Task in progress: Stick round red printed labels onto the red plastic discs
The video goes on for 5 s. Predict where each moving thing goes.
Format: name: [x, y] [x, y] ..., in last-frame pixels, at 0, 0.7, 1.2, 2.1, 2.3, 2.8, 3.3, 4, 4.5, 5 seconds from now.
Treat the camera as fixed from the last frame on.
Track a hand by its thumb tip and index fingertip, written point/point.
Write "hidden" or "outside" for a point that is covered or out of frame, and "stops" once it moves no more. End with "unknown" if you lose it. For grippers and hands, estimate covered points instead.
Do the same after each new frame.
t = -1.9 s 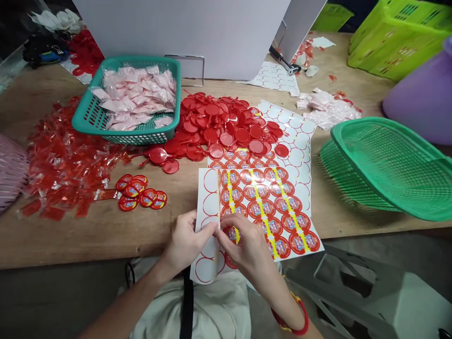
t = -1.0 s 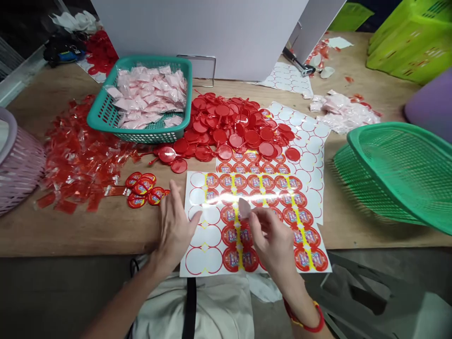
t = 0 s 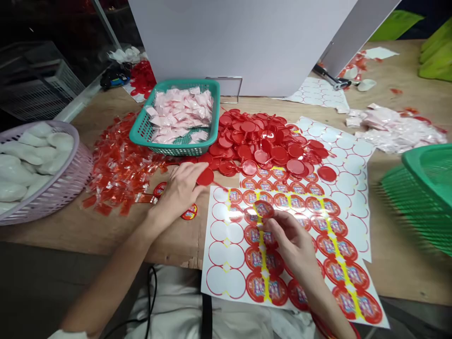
sheet of round red labels: [286, 247] [286, 247] [286, 247] [286, 247] [286, 247] [286, 247] [286, 247] [284, 259] [290, 266] [294, 265]
red plastic disc: [205, 176] [226, 223] [226, 223] [227, 227] [228, 229] [218, 243] [195, 218] [172, 193] stops
round red printed label: [264, 209] [227, 222] [226, 222] [228, 227] [229, 229] [219, 241] [195, 217] [172, 193] stops
round red printed label: [234, 196] [234, 196] [234, 196] [234, 196] [234, 196] [234, 196] [234, 196] [236, 204] [249, 217] [252, 215]
round red printed label: [235, 214] [235, 214] [235, 214] [235, 214] [235, 214] [235, 214] [235, 214] [238, 224] hidden hidden
left hand: [204, 187]/[211, 169] [226, 237]/[229, 201] [227, 236]/[229, 201] [231, 223]/[224, 213] [232, 228]/[225, 220] [219, 237]/[219, 228] [188, 171]/[189, 160] [231, 208]/[221, 192] [244, 224]/[239, 214] [242, 225]/[244, 215]
right hand: [268, 219]/[267, 217] [234, 218]/[234, 225] [232, 219]/[232, 225] [240, 238]/[233, 238] [239, 241]/[233, 240] [229, 241]/[225, 242] [252, 241]/[246, 230] outside/[270, 302] [246, 225]/[245, 222] [251, 225]/[245, 222]

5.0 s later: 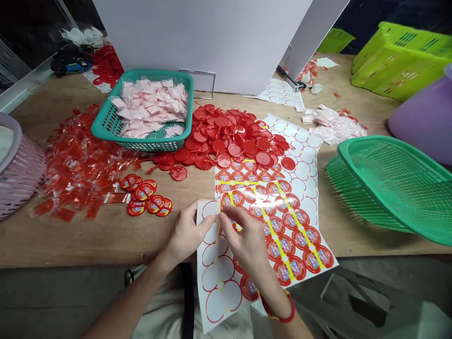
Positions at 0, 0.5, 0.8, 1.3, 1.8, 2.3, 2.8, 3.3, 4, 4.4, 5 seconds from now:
round red printed label: [225, 205] [226, 206] [226, 207] [247, 197] [218, 219] [236, 197] [239, 196] [240, 203] [216, 216] [216, 218] [211, 219]
left hand: [215, 215]/[218, 206] [215, 215]/[216, 207] [215, 214]/[212, 200] [199, 202]/[198, 187] [211, 213]/[212, 220] [162, 163]/[162, 158] [160, 160]/[161, 159] [219, 228]/[217, 226] [220, 225]/[216, 200] [213, 229]/[215, 201] [207, 232]/[214, 203]
right hand: [223, 214]/[219, 212] [227, 213]/[221, 217] [225, 211]/[222, 214] [250, 203]/[248, 208] [228, 219]/[226, 212] [237, 216]/[238, 203] [239, 215]/[241, 203] [248, 207]/[245, 207] [224, 215]/[222, 220] [224, 216]/[221, 221] [219, 218]/[216, 222]

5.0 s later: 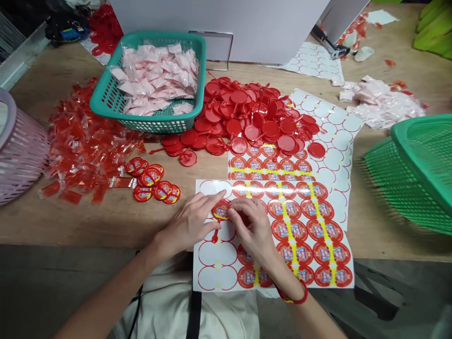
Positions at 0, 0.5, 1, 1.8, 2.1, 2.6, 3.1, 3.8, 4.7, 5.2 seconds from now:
sheet of round red labels: [270, 232] [270, 232] [270, 232] [270, 232] [270, 232] [270, 232] [270, 232] [281, 237] [277, 231] [277, 231]
red plastic disc: [221, 210] [221, 209] [221, 210] [220, 205] [222, 211] [183, 195] [132, 160] stops
round red printed label: [222, 209] [222, 209] [222, 210] [221, 205] [222, 210] [183, 193] [132, 160] stops
round red printed label: [224, 209] [224, 209] [224, 209] [224, 209] [224, 209] [224, 209] [224, 209] [238, 218] [236, 210] [252, 202]
left hand: [217, 222]/[226, 191] [218, 223]/[225, 189] [217, 222]/[226, 193] [225, 201]/[215, 192] [217, 211]/[218, 204] [182, 197]/[183, 187] [215, 199]/[217, 183] [234, 212]/[217, 190] [230, 207]/[229, 220] [182, 160]/[187, 154]
right hand: [231, 209]/[227, 213] [231, 211]/[227, 213] [229, 212]/[225, 213] [230, 221]/[223, 223] [227, 220]/[224, 219] [217, 220]/[214, 210] [236, 217]/[232, 209] [231, 218]/[231, 216] [245, 225]/[237, 221] [260, 208]/[257, 205]

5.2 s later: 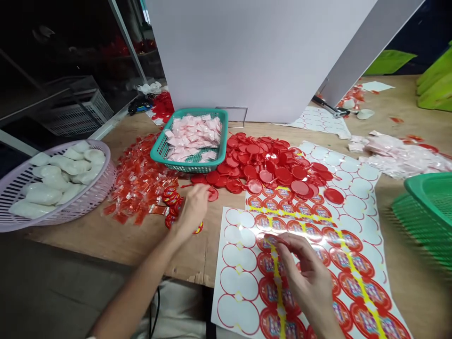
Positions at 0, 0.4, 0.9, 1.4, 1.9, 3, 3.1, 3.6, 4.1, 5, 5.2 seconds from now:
red plastic disc: hidden hidden [244, 238] [241, 244] [251, 242] [250, 243] [250, 243] [249, 246] [249, 237] [184, 203] [184, 203]
round red printed label: [270, 240] [272, 236] [289, 247] [290, 238] [279, 240] [251, 242] [251, 242] [249, 245] [250, 237] [184, 203] [184, 203]
left hand: [209, 195]/[213, 190] [194, 177]/[195, 176] [238, 229]/[251, 225] [245, 233]/[246, 240] [252, 254]/[259, 227] [257, 259]/[253, 218] [256, 259]/[253, 220] [253, 249]/[254, 242] [251, 238]/[244, 229] [228, 227]/[231, 218] [251, 224]/[254, 213]
right hand: [278, 246]/[275, 243] [275, 248]/[275, 240] [296, 246]/[294, 250] [295, 239]/[293, 244] [284, 239]/[282, 244] [256, 238]/[258, 246] [256, 239]/[256, 246] [255, 240]/[252, 237] [258, 247]/[255, 252] [274, 255]/[269, 248] [278, 255]/[273, 247]

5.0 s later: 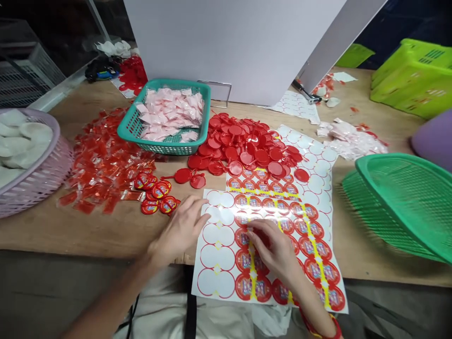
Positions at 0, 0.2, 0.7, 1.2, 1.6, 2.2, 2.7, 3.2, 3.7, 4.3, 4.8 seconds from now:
sheet of round red labels: [268, 247] [265, 245] [272, 248] [273, 252] [271, 254] [269, 254] [259, 243] stops
red plastic disc: [183, 175] [183, 175] [183, 175] [183, 175] [183, 175] [183, 175] [183, 175] [203, 189] [230, 207] [238, 221] [239, 221]
round red printed label: hidden hidden [249, 203] [248, 206] [243, 209] [245, 209] [252, 215] [253, 208] [260, 185] [250, 215] [239, 220]
left hand: [207, 209]/[211, 200] [230, 204]/[233, 194] [240, 211]/[242, 204] [240, 214]/[245, 209] [240, 216]/[246, 212] [234, 216]/[240, 211] [245, 220]/[247, 215] [200, 188]/[198, 171] [232, 214]/[233, 190] [236, 232]/[246, 207] [238, 232]/[247, 201]
right hand: [250, 231]/[245, 225] [252, 230]/[248, 224] [245, 214]/[243, 212] [246, 217]/[240, 219] [246, 219]/[242, 227] [246, 216]/[246, 224] [260, 215]/[260, 221] [261, 211]/[259, 212] [252, 209]/[264, 193] [259, 212]/[258, 216] [250, 218]/[247, 220]

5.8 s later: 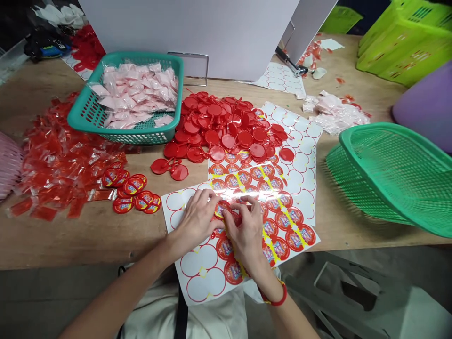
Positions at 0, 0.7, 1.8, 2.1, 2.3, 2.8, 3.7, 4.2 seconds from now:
sheet of round red labels: [237, 232] [237, 232] [237, 232] [240, 234] [245, 226] [252, 230] [250, 233] [245, 238]
red plastic disc: [222, 210] [216, 211] [129, 180] [133, 170] stops
round red printed label: [222, 209] [217, 211] [129, 179] [133, 170] stops
round red printed label: hidden hidden hidden hidden [222, 188] [228, 198] [226, 199] [250, 194]
left hand: [222, 219]/[223, 204] [226, 212]/[218, 199] [134, 181]/[134, 169] [194, 192]/[194, 178] [213, 196]/[214, 192] [221, 205]/[226, 205] [214, 209]/[224, 202] [209, 197]/[214, 192]
right hand: [228, 209]/[231, 203] [226, 220]/[218, 221] [206, 231]/[204, 228] [214, 223]/[210, 220] [229, 211]/[226, 203] [229, 203]/[222, 203] [229, 203]/[224, 208] [252, 197]/[249, 203]

